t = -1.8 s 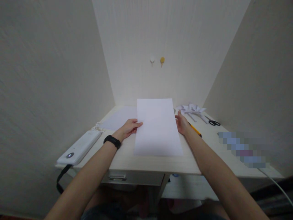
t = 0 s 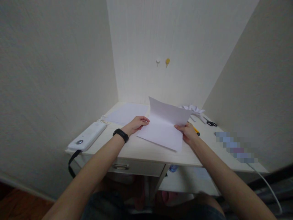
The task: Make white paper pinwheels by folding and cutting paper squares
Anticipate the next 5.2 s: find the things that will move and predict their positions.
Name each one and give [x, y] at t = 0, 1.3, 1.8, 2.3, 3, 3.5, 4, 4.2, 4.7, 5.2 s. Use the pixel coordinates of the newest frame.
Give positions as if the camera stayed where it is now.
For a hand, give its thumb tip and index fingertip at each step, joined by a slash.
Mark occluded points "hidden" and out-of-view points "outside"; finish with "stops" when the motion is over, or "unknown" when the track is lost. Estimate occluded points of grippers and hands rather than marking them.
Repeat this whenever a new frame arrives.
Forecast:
white paper sheet: [164, 125] [161, 129] [160, 131] [162, 135] stops
left hand: [149, 124]/[149, 122] [149, 117]/[146, 116] [151, 118]/[147, 114] [151, 118]/[149, 116] [151, 119]/[150, 117] [152, 119]/[150, 117] stops
right hand: [175, 127]/[176, 122] [176, 136]/[174, 125] [159, 118]/[158, 113] [161, 122]/[164, 115] [163, 120]/[165, 119] [163, 120]/[165, 118] stops

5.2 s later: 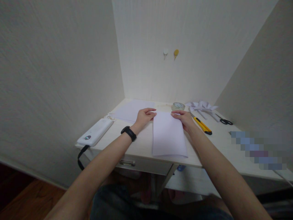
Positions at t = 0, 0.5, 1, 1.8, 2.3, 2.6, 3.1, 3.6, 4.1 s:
white paper sheet: [168, 133] [168, 133] [168, 133] [168, 134] [168, 132] [169, 131] [169, 134] [168, 134] [167, 141]
left hand: [158, 114]/[156, 111] [158, 113]/[156, 111] [156, 114]/[155, 112] [153, 118]/[154, 115] [155, 117]/[155, 113] [156, 115]/[156, 113] [156, 117]/[156, 114] [154, 121]/[154, 119] [154, 122]/[154, 120]
right hand: [170, 115]/[172, 113] [170, 114]/[172, 112] [172, 114]/[174, 109] [170, 115]/[169, 116] [171, 117]/[173, 112] [173, 115]/[174, 111] [175, 116]/[175, 113] [172, 117]/[173, 120] [160, 128]/[165, 123]

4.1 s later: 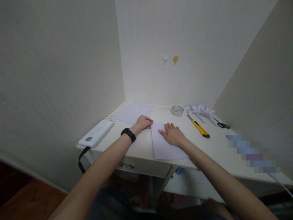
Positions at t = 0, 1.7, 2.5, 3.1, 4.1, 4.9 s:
white paper sheet: [167, 144] [169, 132] [172, 132] [169, 132] [166, 139] [168, 137]
left hand: [154, 124]/[154, 122] [154, 117]/[154, 114] [156, 114]/[155, 111] [154, 116]/[153, 113] [154, 123]/[153, 121] [157, 124]/[156, 124]
right hand: [160, 130]/[164, 126] [173, 112]/[174, 114] [175, 104]/[178, 108] [174, 116]/[176, 120] [159, 138]/[157, 130] [160, 142]/[157, 134]

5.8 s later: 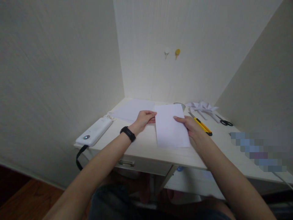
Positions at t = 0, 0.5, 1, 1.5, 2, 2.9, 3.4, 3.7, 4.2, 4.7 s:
white paper sheet: [171, 125] [177, 116] [178, 115] [174, 116] [174, 114] [173, 116] [172, 124] [173, 125] stops
left hand: [157, 113]/[156, 114] [165, 128]/[160, 127] [165, 129]/[161, 127] [164, 127]/[159, 125] [163, 126]/[159, 125] [162, 129]/[158, 127] [161, 134]/[156, 131] [161, 136]/[156, 134] [161, 140]/[155, 136] [164, 125]/[162, 129]
right hand: [174, 119]/[173, 117] [182, 111]/[182, 110] [183, 112]/[183, 109] [176, 122]/[175, 119] [178, 133]/[180, 124] [182, 138]/[182, 127] [183, 134]/[183, 128] [180, 132]/[182, 123] [181, 123]/[180, 122] [181, 122]/[180, 124]

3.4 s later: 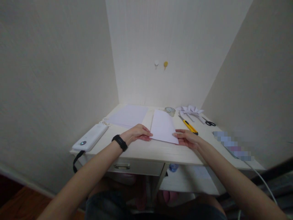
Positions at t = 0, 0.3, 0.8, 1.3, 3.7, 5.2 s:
white paper sheet: [163, 126] [164, 128] [165, 127] [164, 128] [161, 137] [161, 133]
left hand: [154, 136]/[150, 134] [154, 138]/[149, 136] [154, 141]/[148, 139] [156, 128]/[154, 132] [152, 120]/[150, 117] [142, 101]/[150, 115]
right hand: [173, 136]/[174, 130] [170, 134]/[173, 126] [171, 126]/[170, 125] [170, 125]/[170, 127] [168, 120]/[169, 122] [156, 110]/[158, 112]

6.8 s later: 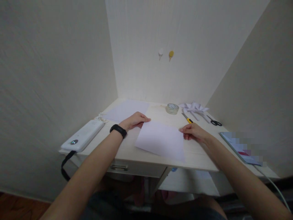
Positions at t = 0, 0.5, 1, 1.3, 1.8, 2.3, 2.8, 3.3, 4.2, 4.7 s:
white paper sheet: [162, 139] [163, 141] [161, 143] [162, 142] [166, 142] [164, 141] [165, 142] [164, 144] [165, 145] [166, 145]
yellow utility knife: [190, 122] [191, 122] [197, 125] stops
left hand: [152, 121]/[147, 124] [152, 125]/[148, 127] [160, 132]/[159, 126] [161, 136]/[159, 128] [156, 135]/[154, 128] [150, 134]/[148, 128] [153, 134]/[149, 128] [163, 137]/[164, 131] [163, 131]/[161, 132] [162, 132]/[161, 132]
right hand: [178, 131]/[182, 135] [182, 124]/[182, 127] [162, 135]/[160, 128] [168, 136]/[165, 129] [184, 138]/[181, 131] [184, 138]/[181, 131] [184, 138]/[181, 130] [169, 136]/[166, 130] [169, 132]/[169, 132] [187, 136]/[187, 137]

